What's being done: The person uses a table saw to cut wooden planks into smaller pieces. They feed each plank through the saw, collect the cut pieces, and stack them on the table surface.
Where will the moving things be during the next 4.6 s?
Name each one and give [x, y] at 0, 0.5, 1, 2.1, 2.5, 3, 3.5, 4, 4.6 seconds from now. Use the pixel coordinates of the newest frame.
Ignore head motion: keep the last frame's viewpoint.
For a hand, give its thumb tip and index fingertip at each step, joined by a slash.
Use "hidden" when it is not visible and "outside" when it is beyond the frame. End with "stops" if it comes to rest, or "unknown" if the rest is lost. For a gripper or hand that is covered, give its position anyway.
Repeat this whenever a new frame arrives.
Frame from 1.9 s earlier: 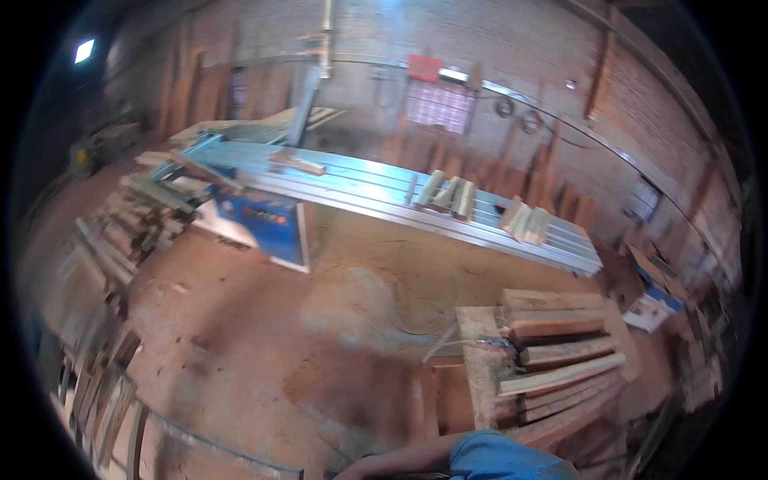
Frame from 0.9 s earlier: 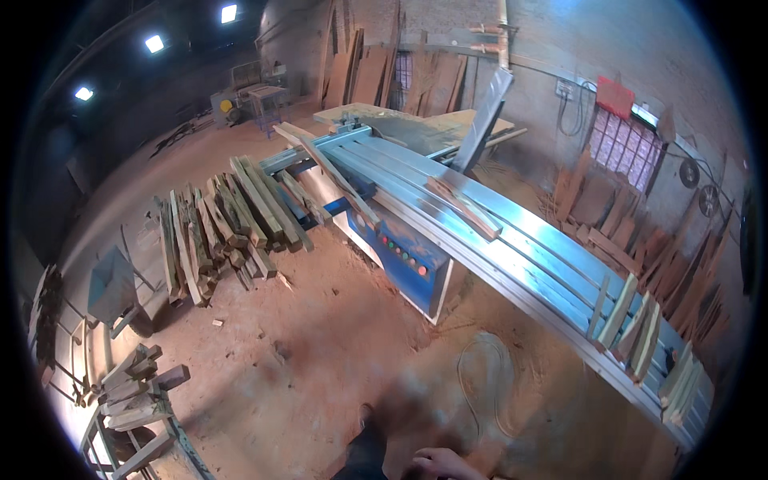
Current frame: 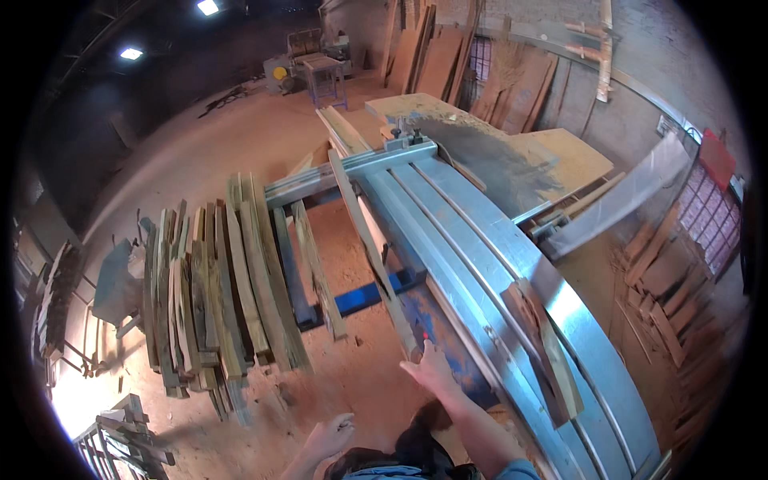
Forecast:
long wooden plank with a dark cracked end: [372, 252] [383, 229] [398, 193] [441, 205] [439, 198] [447, 204] [445, 193] [430, 180] [427, 173]
metal sliding saw table with crosscut fence: [504, 300] [504, 300] [504, 300] [504, 300] [482, 307] [477, 323] [476, 320] [479, 308] [487, 317]
left hand: [353, 427]/[350, 416] [358, 342]/[354, 333] [359, 189]/[368, 198] [392, 205]/[396, 209] [415, 208]/[424, 220] [391, 228]/[384, 213] [398, 208]/[392, 209] [400, 203]/[397, 194] [408, 193]/[405, 184]
right hand: [404, 365]/[427, 344] [424, 346]/[418, 345] [495, 309]/[505, 307] [505, 235]/[516, 216] [388, 288]/[389, 278] [368, 321]/[373, 308] [370, 325]/[373, 307] [373, 325]/[376, 310] [371, 337]/[374, 326]

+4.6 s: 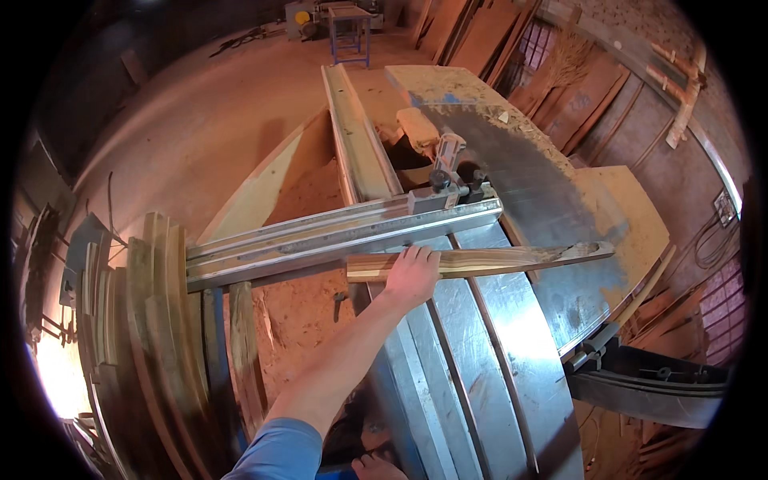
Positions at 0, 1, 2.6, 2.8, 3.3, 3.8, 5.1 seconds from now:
long wooden plank with a dark cracked end: [480, 260] [514, 249] [481, 229] [481, 230] [510, 225] [510, 221] [545, 195]
metal sliding saw table with crosscut fence: [492, 408] [480, 398] [487, 398] [486, 396] [496, 383] [492, 374] [497, 358]
left hand: [436, 278]/[435, 256] [416, 269]/[404, 218] [431, 256]/[411, 220] [433, 256]/[412, 217] [418, 254]/[407, 220] [408, 238]/[405, 215] [410, 221]/[402, 190]
right hand: outside/[358, 466] [334, 468]/[339, 463] [374, 463]/[372, 449] [432, 378]/[431, 372] [440, 247]/[454, 255] [430, 242]/[463, 250] [431, 222]/[447, 229]

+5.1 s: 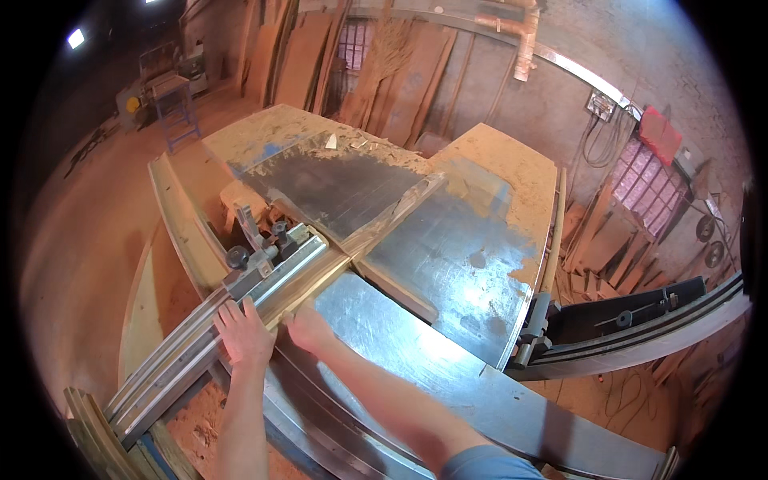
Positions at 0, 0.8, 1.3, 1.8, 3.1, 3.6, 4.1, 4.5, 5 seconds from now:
long wooden plank with a dark cracked end: [390, 218] [386, 217] [466, 297] [493, 328] [521, 475] [576, 457] [592, 478] outside outside
short pale cut wood piece: [306, 286] [285, 293] [296, 308] [324, 425] outside outside outside outside hidden
metal sliding saw table with crosscut fence: [432, 396] [387, 394] [428, 413] outside stops
left hand: [267, 324]/[242, 300] [262, 340]/[249, 321] [264, 357]/[248, 347] [313, 468]/[306, 459] outside outside outside outside unknown
right hand: [287, 314]/[308, 308] [388, 234]/[371, 222] [482, 330]/[464, 319] [467, 398]/[484, 368] outside outside/[603, 475] outside unknown

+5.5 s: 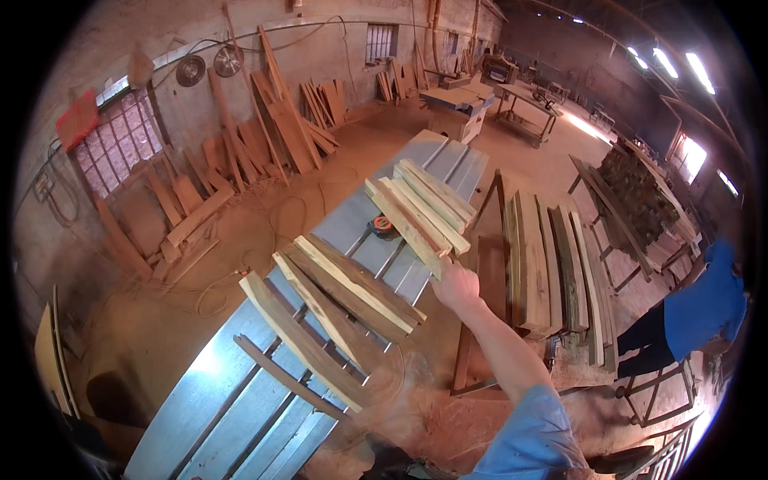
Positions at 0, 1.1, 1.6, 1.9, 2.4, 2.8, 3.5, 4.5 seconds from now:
short pale cut wood piece: [406, 226] [387, 216] [381, 249] stops
orange and black tape measure: [382, 226] [382, 226] [382, 226] [346, 243] [366, 199] [357, 258] [382, 282] [382, 282]
left hand: outside outside/[245, 479] outside outside outside outside outside/[258, 475] outside/[263, 476]
right hand: [430, 280]/[444, 264] [409, 251]/[419, 243] [382, 248]/[385, 230] [359, 255]/[351, 235] [390, 194]/[382, 187] [360, 266]/[367, 247] [447, 244]/[457, 230] [355, 395]/[362, 378]

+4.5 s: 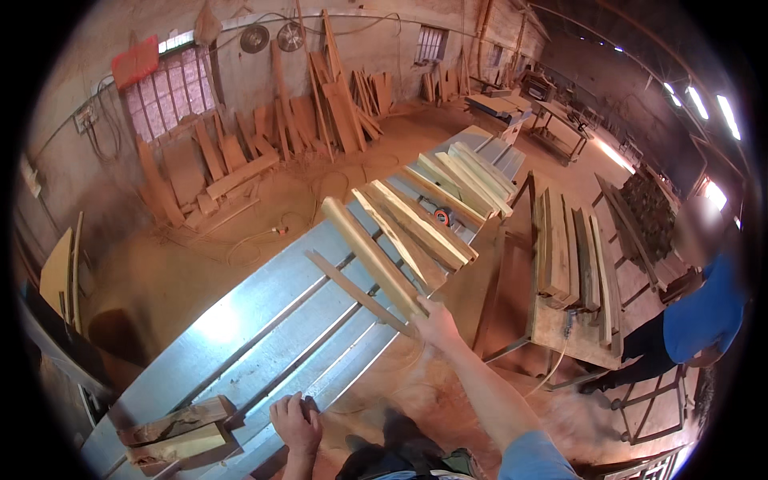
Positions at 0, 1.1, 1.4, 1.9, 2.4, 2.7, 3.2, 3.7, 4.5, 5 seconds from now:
wooden plank with a dark knot: [376, 262] [400, 311] [390, 310] [383, 301] [395, 314] [398, 326] [392, 263] [448, 267] [425, 271] [411, 273]
left hand: [307, 406]/[298, 396] [386, 314]/[387, 316] [388, 336]/[383, 325] [380, 341]/[371, 323] [380, 351]/[385, 335] [376, 343]/[396, 345] [395, 325]/[406, 331] [404, 330]/[403, 325] [393, 296]/[395, 304] [389, 308]/[384, 306]
right hand: [412, 313]/[417, 301] [435, 376]/[417, 381] [435, 304]/[433, 308] [399, 295]/[407, 303] [419, 253]/[425, 267] [407, 258]/[417, 273] [424, 363]/[423, 364] [443, 290]/[444, 272] [436, 346]/[432, 340] [448, 327]/[443, 326]

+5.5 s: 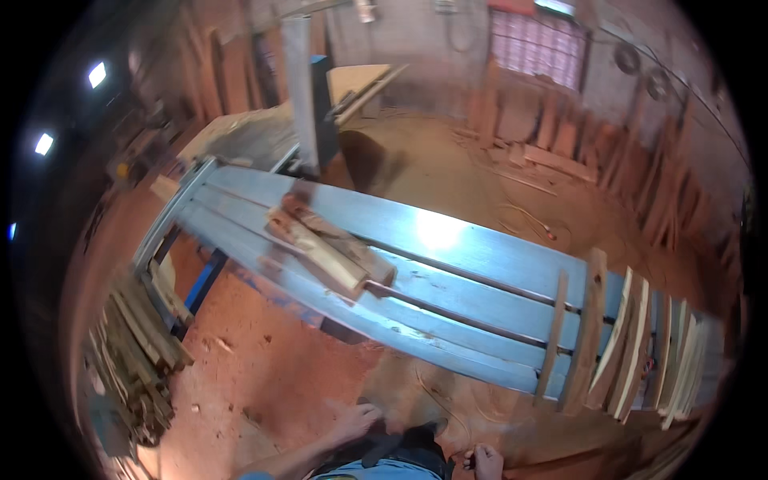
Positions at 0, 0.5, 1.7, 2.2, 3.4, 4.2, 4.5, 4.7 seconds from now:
metal sliding saw table with crosscut fence: [414, 282] [391, 249] [321, 226] [282, 214] [266, 220] stops
long rough greenish wooden plank: hidden hidden [136, 311] [139, 318] [142, 308] [191, 234] [206, 228] [208, 216]
left hand: [379, 414]/[380, 416] [177, 462]/[181, 444] [186, 348]/[171, 348] [192, 362]/[180, 370] [169, 335]/[183, 324] [189, 311]/[198, 306] [180, 291]/[190, 291] [183, 279]/[191, 279]
right hand: [478, 444]/[479, 439] [387, 362]/[393, 347] [363, 247]/[366, 228] [248, 276]/[249, 265] [151, 315]/[155, 325] [193, 224]/[189, 233] [211, 211]/[213, 216] [215, 201]/[218, 206]

